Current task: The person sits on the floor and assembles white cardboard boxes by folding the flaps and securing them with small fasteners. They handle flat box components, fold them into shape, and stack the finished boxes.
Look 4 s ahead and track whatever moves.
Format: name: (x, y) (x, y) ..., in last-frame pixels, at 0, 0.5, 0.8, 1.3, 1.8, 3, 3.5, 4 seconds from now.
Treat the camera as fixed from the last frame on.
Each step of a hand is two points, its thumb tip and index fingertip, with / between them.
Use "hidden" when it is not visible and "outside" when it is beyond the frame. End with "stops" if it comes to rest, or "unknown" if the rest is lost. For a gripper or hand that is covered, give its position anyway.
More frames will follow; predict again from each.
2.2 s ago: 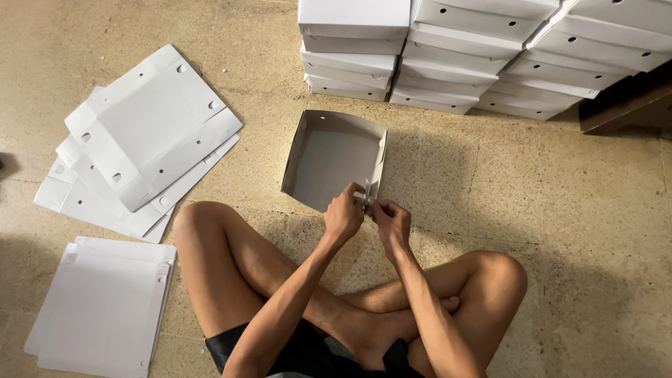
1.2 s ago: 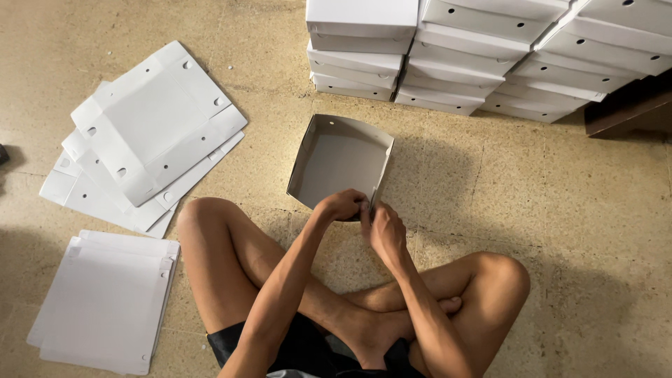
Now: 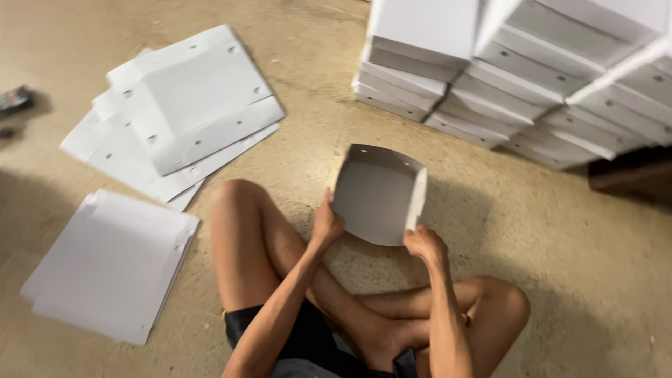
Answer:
foldable cardboard lid sheet: (111, 266) (111, 266) (111, 266) (111, 266) (106, 266) (88, 279) (47, 282) hidden
left hand: (336, 220)/(330, 188) (156, 266)/(134, 255) (141, 282)/(111, 278) (140, 284)/(111, 279) (139, 285)/(110, 280) (168, 284)/(120, 273) (90, 321)/(74, 306) unknown
right hand: (407, 231)/(415, 241) (227, 229)/(231, 218) (159, 260)/(169, 225) (169, 252)/(178, 234) (173, 243)/(175, 230) (145, 258)/(157, 255) (163, 258)/(155, 247) (404, 222)/(418, 215)

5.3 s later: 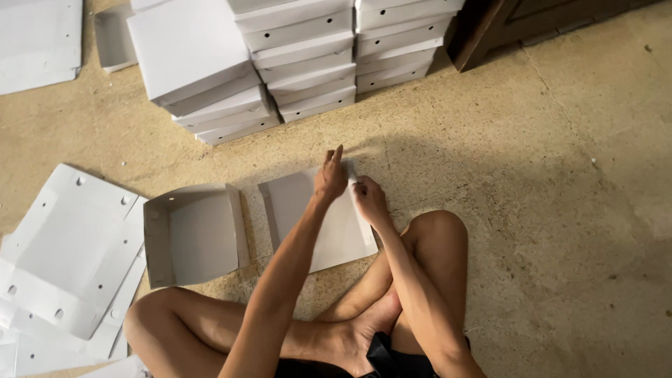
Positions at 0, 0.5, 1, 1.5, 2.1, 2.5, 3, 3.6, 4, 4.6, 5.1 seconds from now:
foldable cardboard lid sheet: (316, 220) (314, 224) (309, 226) (304, 228) (305, 230) (305, 230) (304, 232) (296, 232) (299, 240) (298, 237) (312, 230)
left hand: (343, 170)/(343, 151) (334, 168)/(340, 168) (346, 177)/(345, 180) (339, 187)/(336, 183) (339, 190)/(336, 185) (341, 191)/(336, 186) (340, 192)/(335, 188) (332, 195)/(334, 191) (331, 199)/(331, 198) (339, 212)/(340, 206) (355, 253)/(364, 250)
right hand: (353, 185)/(353, 184) (356, 190)/(355, 190) (355, 184)/(350, 185) (346, 187)/(344, 193) (342, 186)/(341, 186) (341, 186)/(340, 185) (339, 189)/(339, 187) (333, 198)/(333, 195) (333, 200)/(334, 205) (349, 200)/(353, 207) (346, 195)/(364, 195)

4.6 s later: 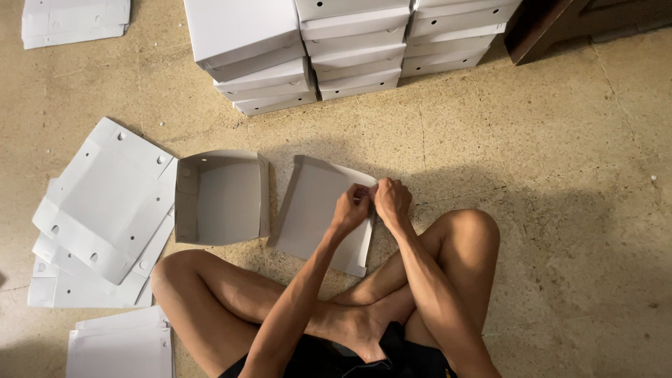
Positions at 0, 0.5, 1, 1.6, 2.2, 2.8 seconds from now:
foldable cardboard lid sheet: (323, 215) (339, 210) (341, 176) (321, 181) (321, 185) (307, 194)
left hand: (368, 196)/(369, 190) (380, 239)/(389, 237) (319, 229)/(330, 222) (373, 167)/(377, 164) (368, 205)/(361, 193) (358, 222)/(355, 226)
right hand: (380, 185)/(382, 193) (379, 179)/(396, 181) (404, 172)/(406, 173) (384, 182)/(388, 184) (375, 194)/(377, 199) (358, 215)/(364, 222)

